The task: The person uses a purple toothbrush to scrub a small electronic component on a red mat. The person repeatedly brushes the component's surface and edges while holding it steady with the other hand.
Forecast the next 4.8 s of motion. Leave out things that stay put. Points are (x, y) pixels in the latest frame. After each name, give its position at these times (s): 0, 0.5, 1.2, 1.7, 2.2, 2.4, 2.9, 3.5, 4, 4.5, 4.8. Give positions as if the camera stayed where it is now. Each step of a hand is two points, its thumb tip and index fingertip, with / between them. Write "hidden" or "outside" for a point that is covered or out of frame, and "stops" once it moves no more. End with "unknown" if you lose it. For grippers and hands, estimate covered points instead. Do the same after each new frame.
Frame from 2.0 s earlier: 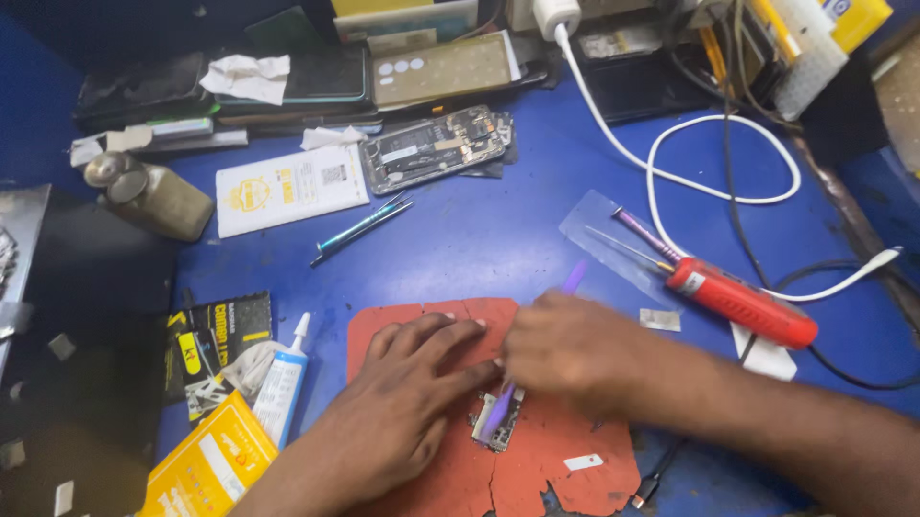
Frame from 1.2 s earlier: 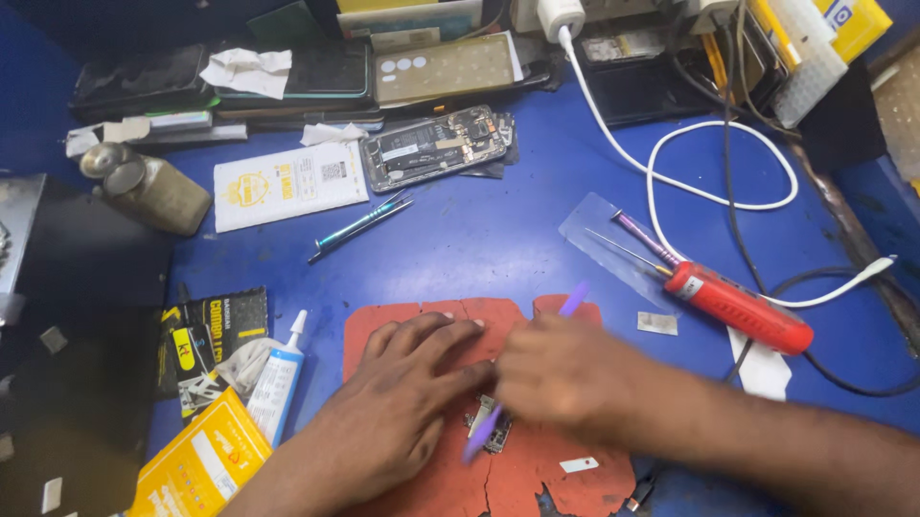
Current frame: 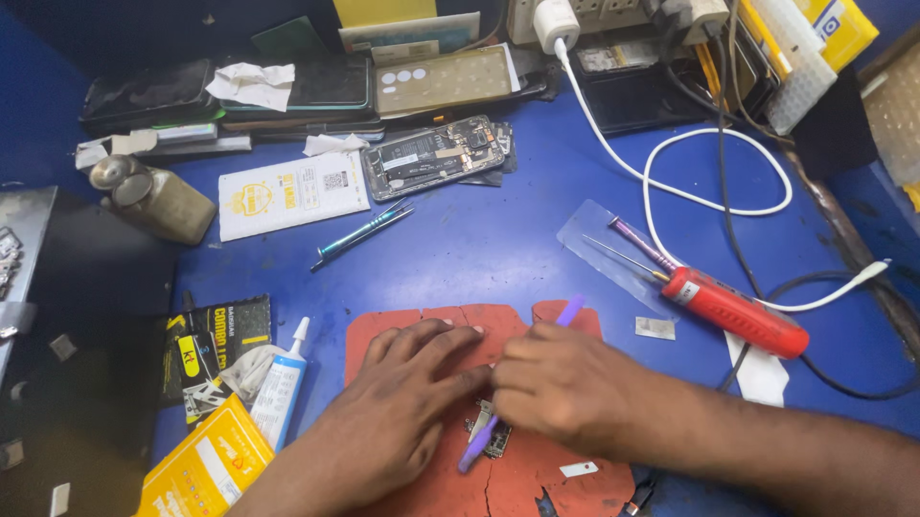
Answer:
purple toothbrush: (520, 383) (542, 338) (528, 376) (543, 336) (525, 374) (529, 374) (545, 335) (542, 342) (526, 383) (548, 334) (548, 333)
right hand: (527, 406)/(521, 391) (542, 390)/(519, 377) (530, 401)/(531, 390) (543, 386)/(526, 377) (534, 401)/(531, 394) (532, 405)/(529, 392) (541, 386)/(527, 379) (547, 391)/(528, 380) (530, 400)/(520, 386) (545, 384)/(534, 376) (540, 384)/(531, 376)

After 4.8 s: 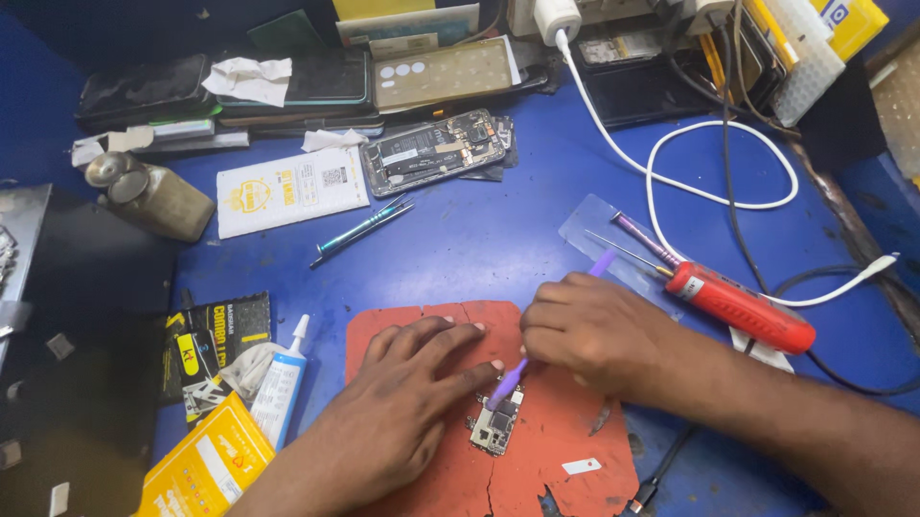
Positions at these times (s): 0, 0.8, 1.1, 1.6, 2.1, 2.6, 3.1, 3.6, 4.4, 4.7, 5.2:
purple toothbrush: (551, 329) (532, 368) (527, 381) (552, 332) (532, 374) (552, 341) (548, 349) (553, 362) (563, 323) (560, 321) (535, 376)
left hand: (443, 408)/(490, 370) (441, 412)/(488, 368) (438, 411)/(487, 367) (440, 412)/(493, 369) (443, 411)/(490, 370) (449, 411)/(493, 373) (447, 409)/(491, 371) (457, 409)/(496, 369) (458, 409)/(498, 371) (464, 407)/(499, 371) (455, 408)/(494, 368)
right hand: (542, 380)/(533, 372) (537, 391)/(534, 381) (534, 400)/(521, 387) (554, 384)/(532, 374) (546, 401)/(536, 390) (551, 389)/(539, 378) (554, 398)/(524, 385) (562, 400)/(546, 387) (560, 379)/(544, 366) (554, 378)/(539, 362) (538, 409)/(527, 395)

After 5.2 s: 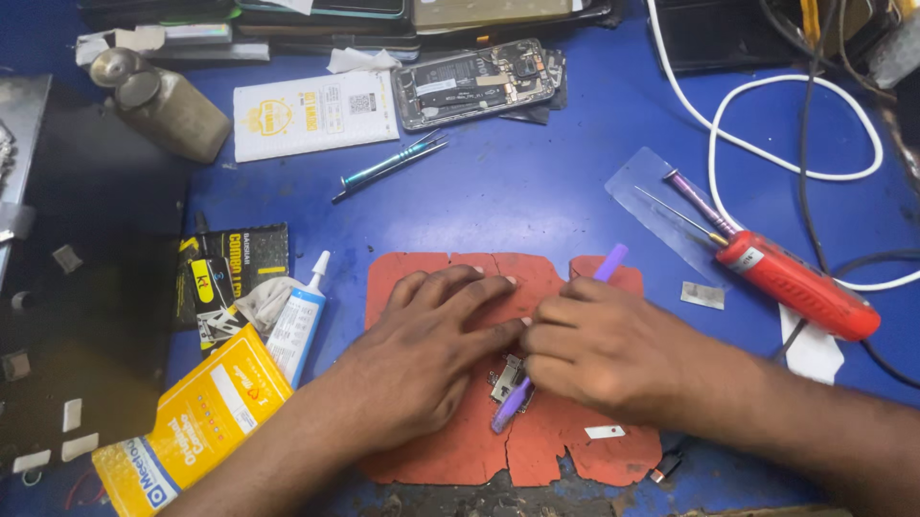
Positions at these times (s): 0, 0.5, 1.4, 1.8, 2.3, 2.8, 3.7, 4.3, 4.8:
purple toothbrush: (559, 337) (649, 215) (633, 261) (586, 327) (600, 303) (606, 295) (607, 302) (587, 325) (595, 295)
left hand: (473, 362)/(516, 326) (457, 356)/(512, 297) (451, 341)/(481, 310) (459, 348)/(488, 317) (466, 344)/(491, 316) (468, 343)/(493, 314) (467, 344)/(492, 313) (463, 343)/(491, 315) (459, 345)/(492, 316)
right hand: (559, 371)/(549, 356) (634, 235)/(623, 223) (629, 276)/(620, 262) (600, 343)/(584, 335) (603, 352)/(584, 332) (597, 334)/(583, 325) (606, 355)/(584, 328) (594, 345)/(577, 336) (581, 335)/(573, 323)

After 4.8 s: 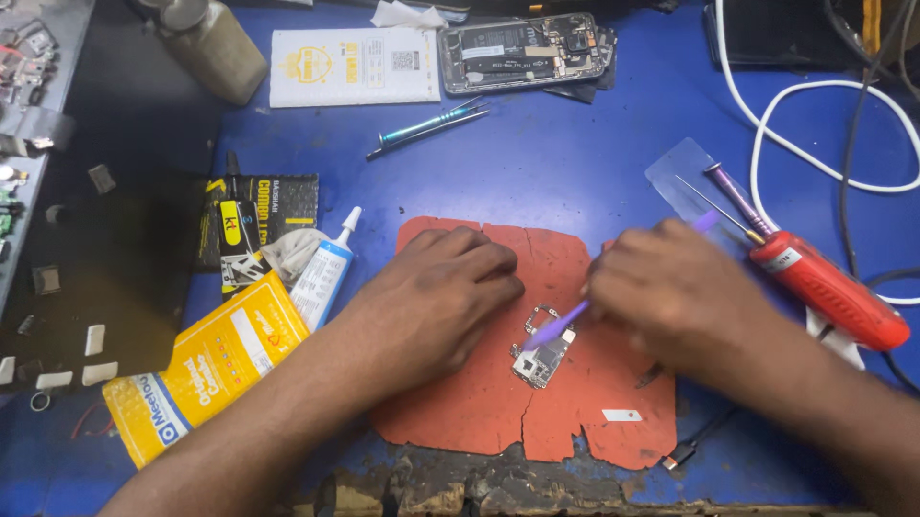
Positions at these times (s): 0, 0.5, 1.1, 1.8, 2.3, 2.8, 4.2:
purple toothbrush: (620, 283) (613, 281) (616, 257) (624, 261) (595, 284) (578, 306) (598, 275)
left hand: (477, 319)/(513, 293) (469, 325)/(505, 294) (458, 319)/(494, 295) (462, 322)/(498, 294) (467, 320)/(504, 292) (460, 319)/(494, 295) (459, 318)/(493, 293)
right hand: (600, 322)/(595, 308) (610, 314)/(602, 309) (621, 273)/(605, 256) (644, 268)/(627, 264) (602, 289)/(602, 297) (605, 314)/(594, 314) (603, 289)/(599, 288)

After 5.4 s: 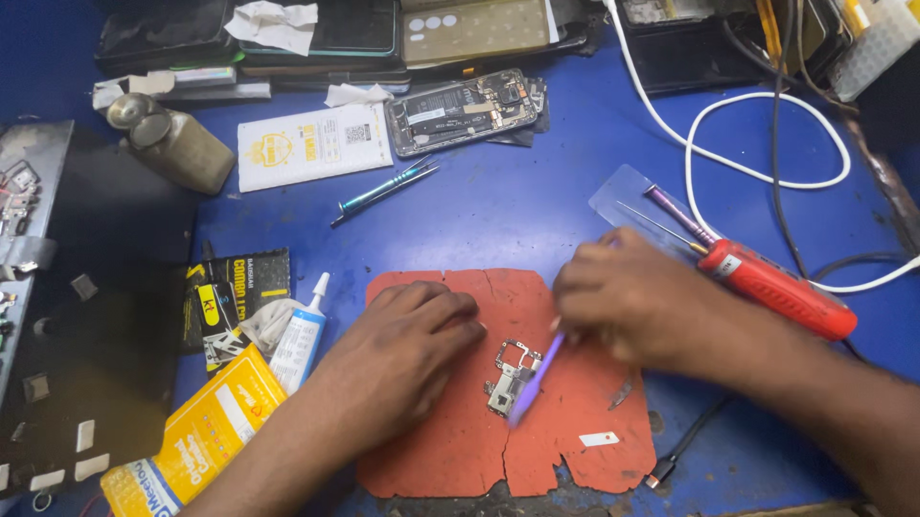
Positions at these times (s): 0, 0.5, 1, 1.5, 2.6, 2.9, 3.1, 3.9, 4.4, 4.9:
purple toothbrush: (562, 333) (553, 331) (567, 306) (549, 341) (567, 304) (564, 310) (544, 348) (570, 307) (553, 347) (569, 302)
right hand: (587, 333)/(581, 334) (589, 327)/(574, 331) (577, 317)/(567, 320) (583, 325)/(571, 332) (576, 317)/(570, 319) (573, 322)/(567, 325) (582, 329)/(564, 334) (579, 321)/(575, 321) (584, 326)/(574, 332) (584, 313)/(573, 311)

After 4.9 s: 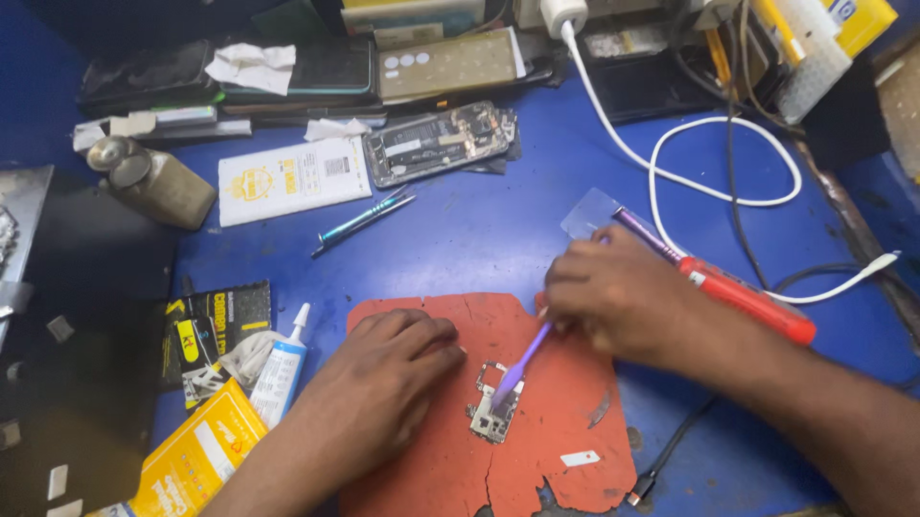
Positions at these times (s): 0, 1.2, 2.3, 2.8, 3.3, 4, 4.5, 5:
purple toothbrush: (549, 322) (532, 353) (550, 316) (525, 365) (553, 311) (553, 313) (533, 361) (548, 323)
right hand: (564, 331)/(553, 330) (557, 351)/(551, 354) (561, 328)/(545, 328) (562, 345)/(553, 351) (558, 323)/(550, 323) (559, 319)/(548, 322) (560, 348)/(554, 351) (564, 333)/(554, 337)

